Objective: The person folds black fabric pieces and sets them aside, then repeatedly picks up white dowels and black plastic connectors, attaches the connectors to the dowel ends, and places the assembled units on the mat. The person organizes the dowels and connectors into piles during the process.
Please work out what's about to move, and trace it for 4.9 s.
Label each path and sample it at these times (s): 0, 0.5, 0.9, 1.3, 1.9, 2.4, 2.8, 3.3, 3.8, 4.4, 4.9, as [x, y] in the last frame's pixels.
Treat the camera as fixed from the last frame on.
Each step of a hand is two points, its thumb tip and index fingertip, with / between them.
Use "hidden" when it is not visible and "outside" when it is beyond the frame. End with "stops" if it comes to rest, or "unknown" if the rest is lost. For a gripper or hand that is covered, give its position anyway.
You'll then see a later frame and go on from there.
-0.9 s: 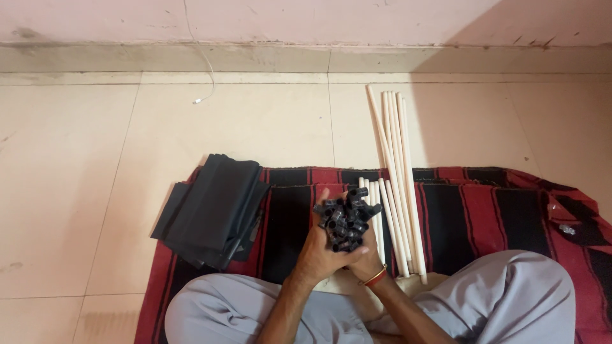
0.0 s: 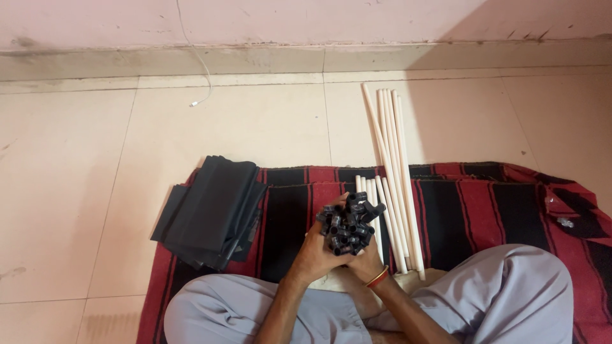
bundle of dowels with black connectors: [350, 225] [352, 227] [358, 224] [389, 212] [483, 196] [468, 199] [475, 197] [476, 202] stops
left hand: [360, 257]/[343, 200] [357, 255]/[340, 201] [366, 265]/[350, 205] [365, 252]/[345, 197] [353, 245]/[345, 218] [346, 246]/[344, 224] [347, 250]/[346, 228] [398, 245]/[373, 212] [404, 249]/[368, 212] [407, 248]/[402, 218] [409, 257]/[407, 226]
right hand: [336, 247]/[340, 231] [337, 247]/[337, 237] [340, 243]/[342, 224] [365, 231]/[370, 212] [469, 200]/[497, 192] [455, 203]/[502, 176] [466, 194]/[498, 165] [395, 227]/[418, 188] [402, 220]/[420, 186] [405, 212]/[411, 190] [408, 215]/[412, 191]

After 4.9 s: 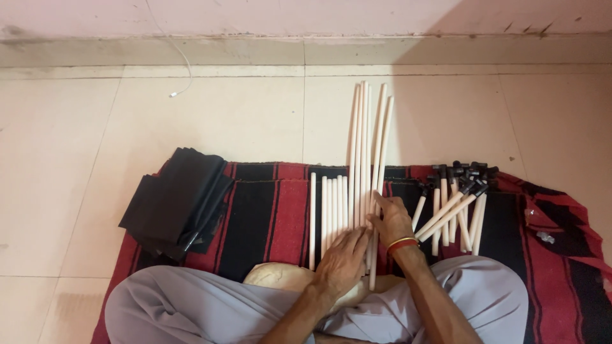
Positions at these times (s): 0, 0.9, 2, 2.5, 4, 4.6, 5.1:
bundle of dowels with black connectors: [454, 204] [454, 204] [454, 204] [454, 204] [454, 204] [454, 204] [469, 216]
stack of folded black fabric: [178, 203] [178, 203] [178, 203] [178, 203] [186, 207] [201, 207] [210, 211]
left hand: [364, 258]/[365, 227] [374, 257]/[368, 223] [349, 229]/[339, 201] [342, 233]/[330, 203] [177, 201]/[137, 201] [184, 207]/[156, 195] [323, 236]/[303, 201]
right hand: [369, 216]/[376, 191] [376, 199]/[379, 184] [360, 199]/[374, 173] [342, 220]/[359, 190] [352, 212]/[359, 190] [382, 201]/[400, 179] [469, 204]/[548, 188]

